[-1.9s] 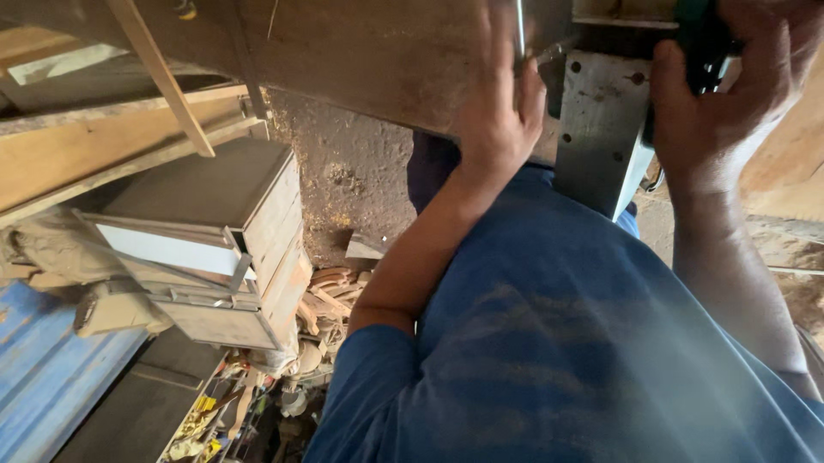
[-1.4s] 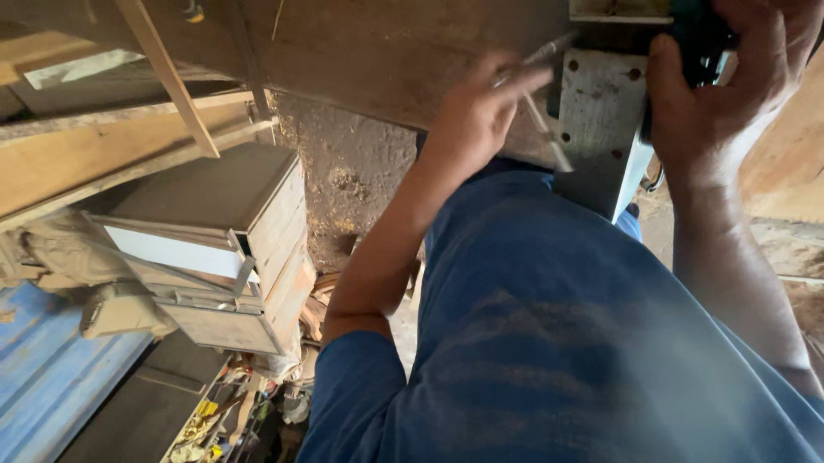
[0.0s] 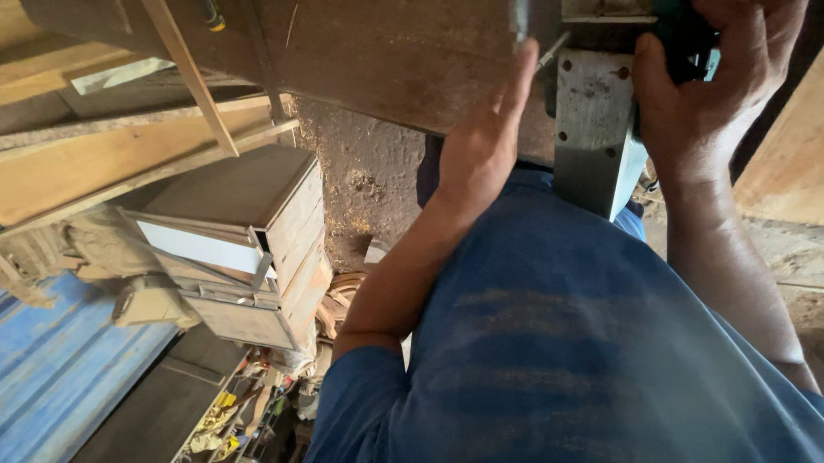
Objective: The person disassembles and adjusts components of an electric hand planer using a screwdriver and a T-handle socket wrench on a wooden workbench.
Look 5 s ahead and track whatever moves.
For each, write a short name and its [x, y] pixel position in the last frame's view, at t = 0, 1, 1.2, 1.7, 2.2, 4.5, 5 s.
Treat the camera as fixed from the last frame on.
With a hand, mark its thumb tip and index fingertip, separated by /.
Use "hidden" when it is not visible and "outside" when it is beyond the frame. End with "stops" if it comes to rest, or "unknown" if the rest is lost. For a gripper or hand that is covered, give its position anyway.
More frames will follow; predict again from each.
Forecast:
metal T-handle socket wrench: [538, 62] [517, 72] [526, 70] [522, 86] [519, 76] [475, 104] [475, 104]
teal electric hand planer: [615, 84] [610, 84] [611, 83] [614, 84] [610, 85] hidden [642, 112]
left hand: [510, 101]/[514, 67] [515, 85]/[505, 71] [517, 80]/[497, 104] [520, 105]/[510, 100] [501, 76]/[505, 86] [583, 66]/[586, 82] [586, 59]/[586, 82]

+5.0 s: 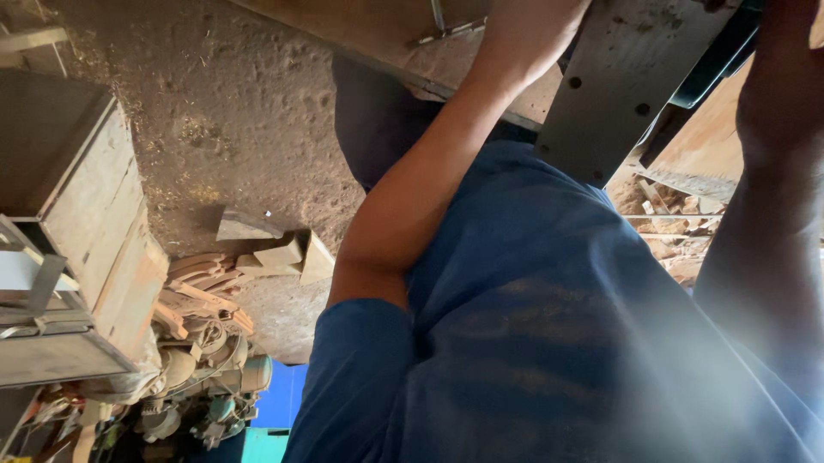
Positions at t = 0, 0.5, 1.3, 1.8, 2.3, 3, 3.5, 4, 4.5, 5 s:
metal T-handle socket wrench: [443, 28] [443, 28] [443, 28] [443, 28] [443, 28] outside outside outside outside [724, 3]
teal electric hand planer: [650, 64] [669, 62] [680, 41] [653, 40] [652, 37] [651, 33] outside outside outside outside
left hand: outside/[582, 17] outside outside outside outside [516, 38]/[513, 10] outside [787, 7]/outside outside outside
right hand: [776, 37]/[765, 35] [785, 31]/[763, 42] [796, 11]/outside [768, 14]/outside unknown

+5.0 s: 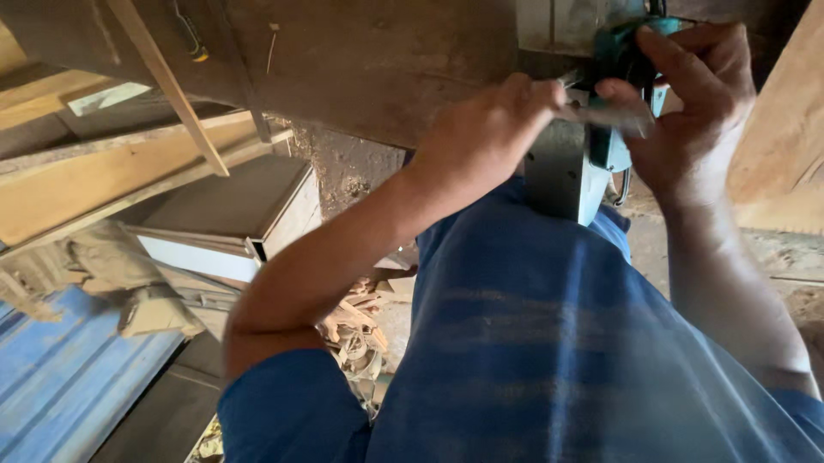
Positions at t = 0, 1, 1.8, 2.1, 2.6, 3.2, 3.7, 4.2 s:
metal T-handle socket wrench: [574, 108] [530, 106] [542, 100] [559, 90] [533, 101] [530, 109] [535, 99] [503, 103]
teal electric hand planer: [586, 90] [583, 75] [590, 82] [593, 81] [588, 79] stops
left hand: [544, 102]/[542, 90] [542, 95]/[546, 70] [533, 86]/[561, 129] [532, 91]/[570, 124] [521, 102]/[542, 135] [534, 95]/[577, 122] [536, 95]/[573, 114] [534, 127]/[541, 124]

